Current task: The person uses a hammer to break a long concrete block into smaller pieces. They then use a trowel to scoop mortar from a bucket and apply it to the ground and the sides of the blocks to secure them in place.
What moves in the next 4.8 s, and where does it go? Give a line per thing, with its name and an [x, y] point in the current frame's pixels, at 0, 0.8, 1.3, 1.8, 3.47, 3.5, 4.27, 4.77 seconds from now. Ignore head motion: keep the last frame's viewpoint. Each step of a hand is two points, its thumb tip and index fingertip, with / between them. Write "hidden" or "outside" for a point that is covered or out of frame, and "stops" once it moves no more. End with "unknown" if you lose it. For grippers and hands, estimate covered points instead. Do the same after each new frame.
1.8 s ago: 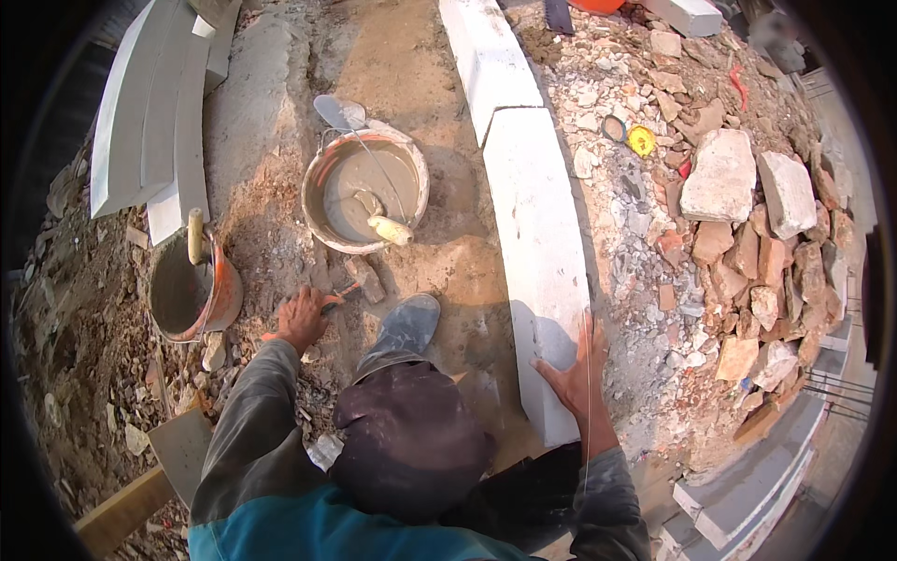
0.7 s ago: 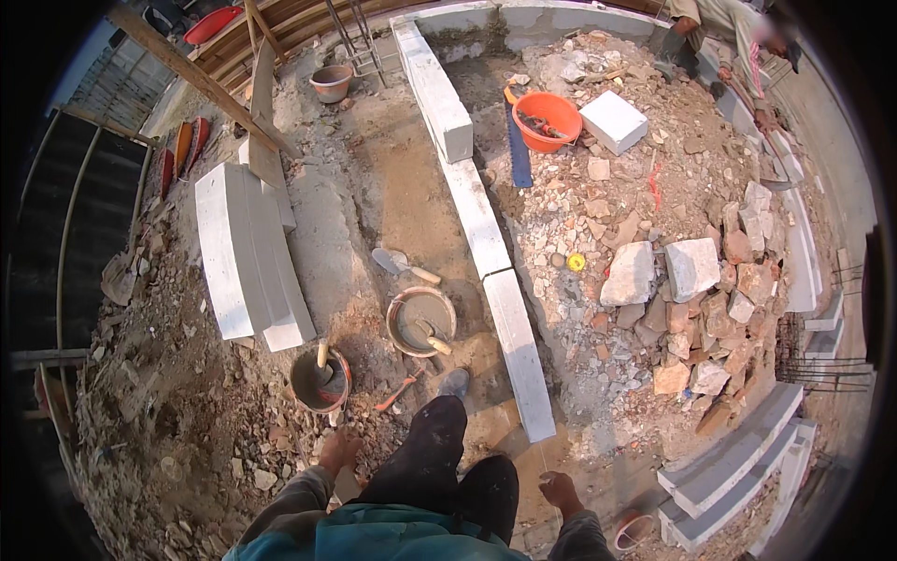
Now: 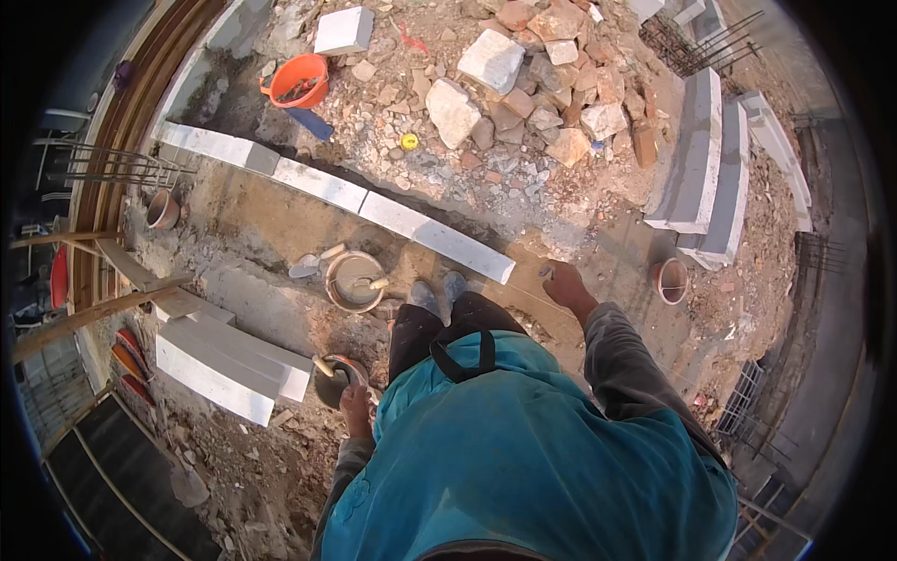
left hand: [362, 388]/[365, 386] [350, 291]/[351, 284] [299, 381]/[297, 378] [363, 391]/[359, 387] unknown
right hand: [547, 281]/[543, 271] [542, 376]/[544, 365] [542, 333]/[544, 322] [568, 249]/[562, 236] unknown

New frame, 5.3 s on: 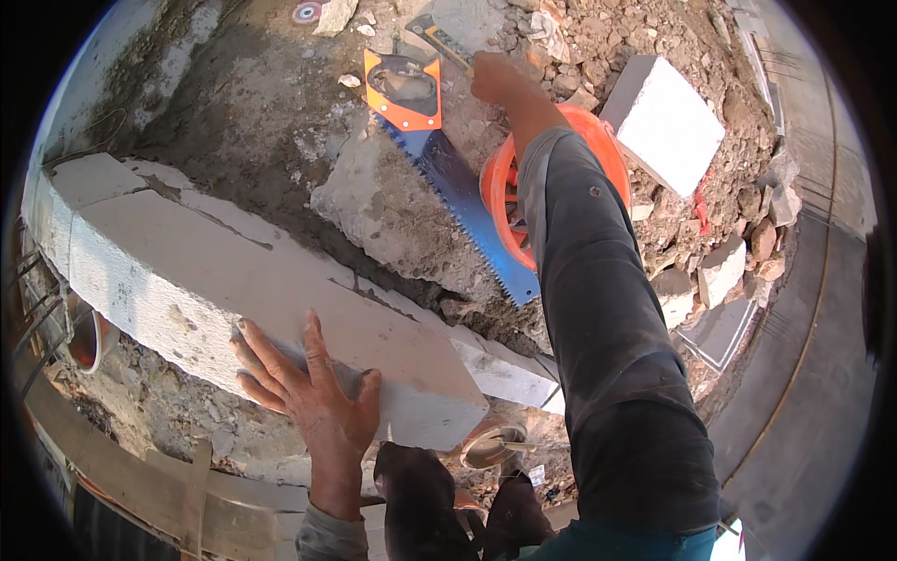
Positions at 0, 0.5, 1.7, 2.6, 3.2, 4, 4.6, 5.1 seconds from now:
red-handled claw hammer: [460, 53] hidden [589, 469] [603, 421] [597, 410] [583, 490] [584, 375] [603, 390]
left hand: [362, 379]/[309, 312] [314, 326]/[262, 280] [548, 402]/[579, 382] [551, 404]/[577, 383] [547, 408]/[572, 384] [549, 405]/[575, 384] [557, 400]/[576, 388] [558, 400]/[565, 389]
right hand: [483, 75]/[484, 60] [781, 372]/[785, 352] [583, 474]/[581, 470] [596, 421]/[591, 421] [595, 418]/[589, 413] [576, 501]/[571, 500] [585, 382]/[583, 363] [597, 399]/[602, 383]

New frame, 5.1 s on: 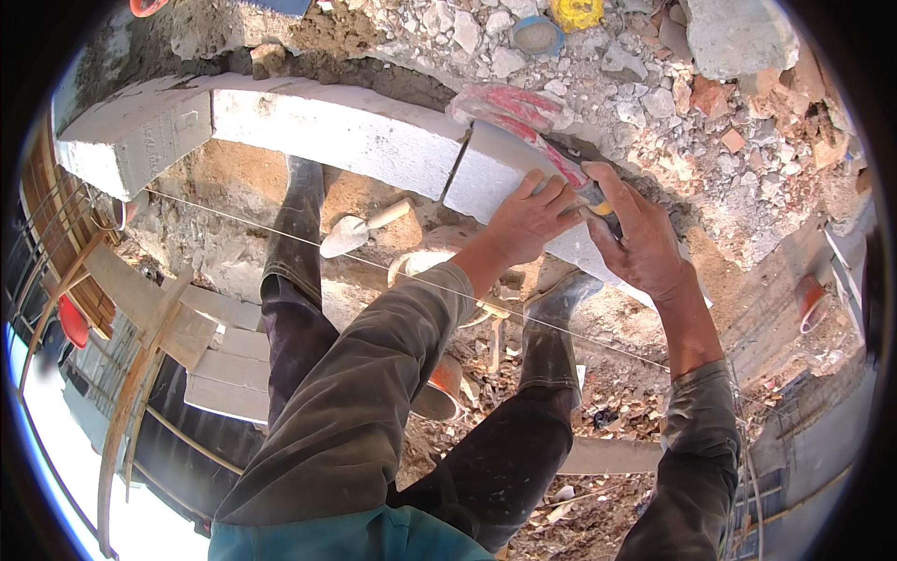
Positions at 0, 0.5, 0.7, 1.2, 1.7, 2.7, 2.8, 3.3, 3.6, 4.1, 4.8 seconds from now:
red-handled claw hammer: [561, 163] [512, 192] [494, 196] [598, 443] [638, 332] [669, 290] [661, 291] [672, 291] [647, 303] [507, 423] [441, 439]
long white concrete block: [577, 238] [579, 237] [584, 234] [590, 220] [627, 230] [624, 209] [618, 210] [621, 206] [623, 203] [606, 202] [606, 202]
left hand: [552, 225]/[573, 209] [544, 231]/[564, 210] [548, 231]/[565, 213] [504, 250]/[533, 193] [644, 231]/[658, 204] [641, 217]/[638, 189] [632, 214]/[631, 188] [633, 214]/[630, 187] [639, 212]/[633, 184] [625, 193]/[636, 162] [405, 118]/[425, 61]
right hand: [585, 212]/[581, 158] [567, 220]/[549, 187] [561, 213]/[550, 196] [592, 449]/[594, 443] [641, 354]/[644, 345] [676, 309]/[680, 297] [664, 308]/[669, 297] [680, 320]/[681, 307] [654, 324]/[650, 313] [507, 432]/[501, 427] [430, 453]/[428, 449]

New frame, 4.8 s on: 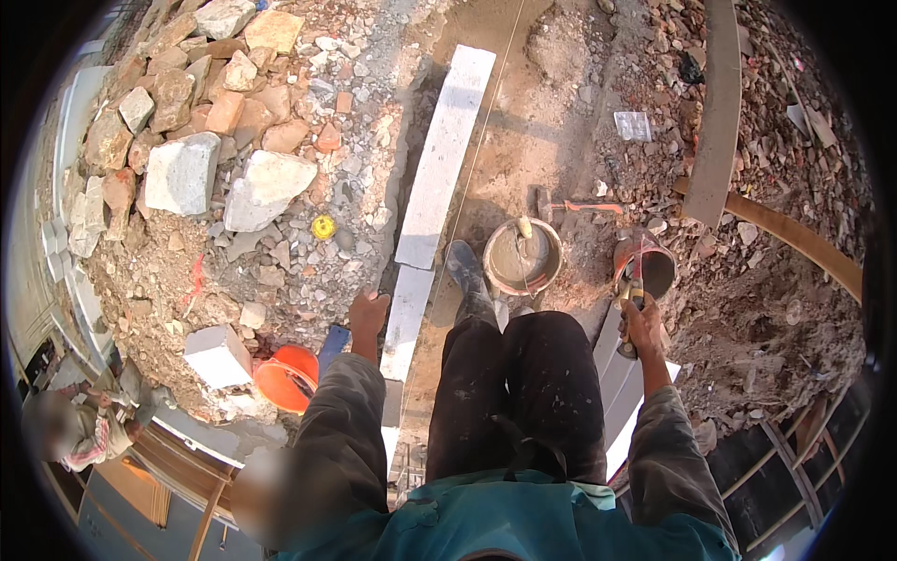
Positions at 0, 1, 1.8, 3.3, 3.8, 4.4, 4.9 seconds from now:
red-handled claw hammer: [636, 283] [573, 317] [569, 310] [569, 310] [569, 310] [567, 307] [501, 287]
pale orange bucket of mortar: [523, 257] [523, 257] [523, 257] [534, 278] [572, 375] stops
pointed trowel with wooden handle: hidden hidden [552, 332] [266, 365] stops
long white concrete block: [444, 154] [427, 208] [428, 242] [475, 206] [475, 206] [424, 217] [430, 209]
left hand: [386, 296]/[368, 285] [412, 254]/[394, 252] [417, 281]/[395, 265] [451, 386]/[451, 362] [384, 319]/[375, 300] [411, 258]/[396, 249] [421, 263]/[395, 254]
right hand: [625, 302]/[629, 301] [562, 337]/[570, 325] [531, 347]/[537, 334] [554, 313]/[553, 328] [587, 402]/[578, 412] [575, 315]/[577, 304] [500, 306]/[503, 296]

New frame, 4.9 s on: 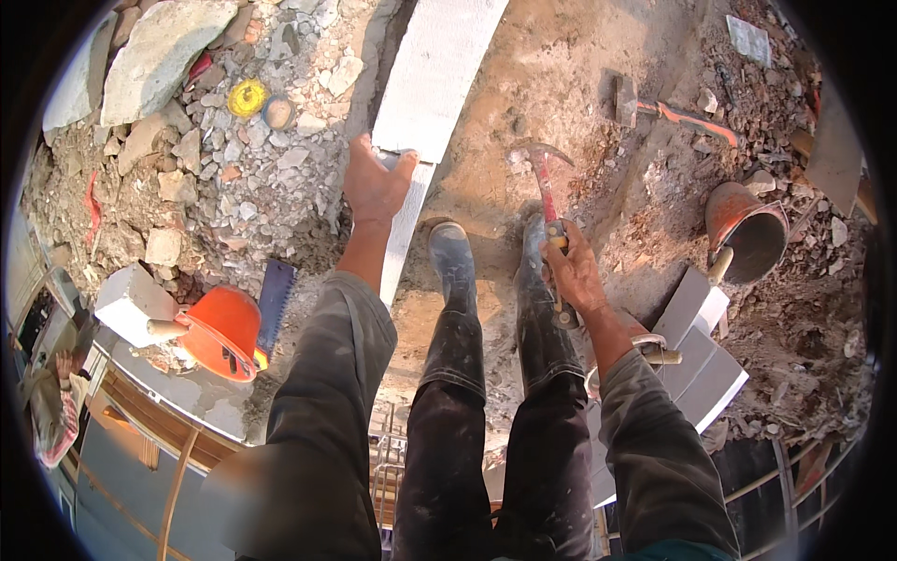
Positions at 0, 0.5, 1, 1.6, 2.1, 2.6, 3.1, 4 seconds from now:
red-handled claw hammer: [551, 213] [481, 191] [555, 169] outside outside outside [613, 51] [483, 200]
long white concrete block: [437, 70] [468, 48] outside outside outside outside outside [442, 46]
left hand: [411, 154]/[368, 138] [427, 157]/[378, 135] [420, 155]/[388, 122] [410, 173]/[378, 151] [409, 178]/[377, 156] [413, 183]/[379, 158] [422, 173]/[390, 152] [412, 159]/[376, 142]
right hand: [547, 246]/[551, 229] [481, 242]/[501, 200] [506, 182]/[515, 170] outside outside outside [617, 57]/[603, 59] [493, 255]/[506, 232]

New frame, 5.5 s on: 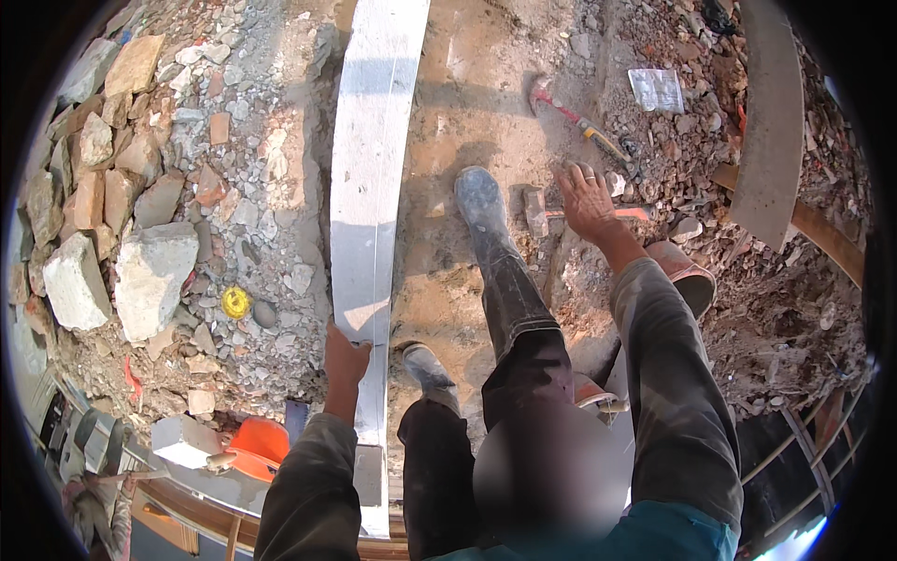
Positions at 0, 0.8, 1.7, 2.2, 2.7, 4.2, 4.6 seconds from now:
red-handled claw hammer: [577, 123] [577, 123] [577, 123] [577, 123] [577, 123] [491, 321] [410, 331]
orange-handled club hammer: [568, 213] [651, 30] outside outside outside hidden hidden
long white concrete block: [370, 161] [391, 168] [410, 177] [412, 175] [420, 174] [353, 226] [351, 238]
left hand: [366, 343]/[331, 319] [379, 332]/[324, 301] [380, 344]/[327, 311] [378, 342]/[329, 309] [382, 341]/[331, 309] [342, 322]/[324, 306] [341, 321]/[322, 306]
right hand: [574, 205]/[567, 181] [627, 35]/[637, 29] outside outside outside [484, 348]/[490, 325] [410, 358]/[418, 333]

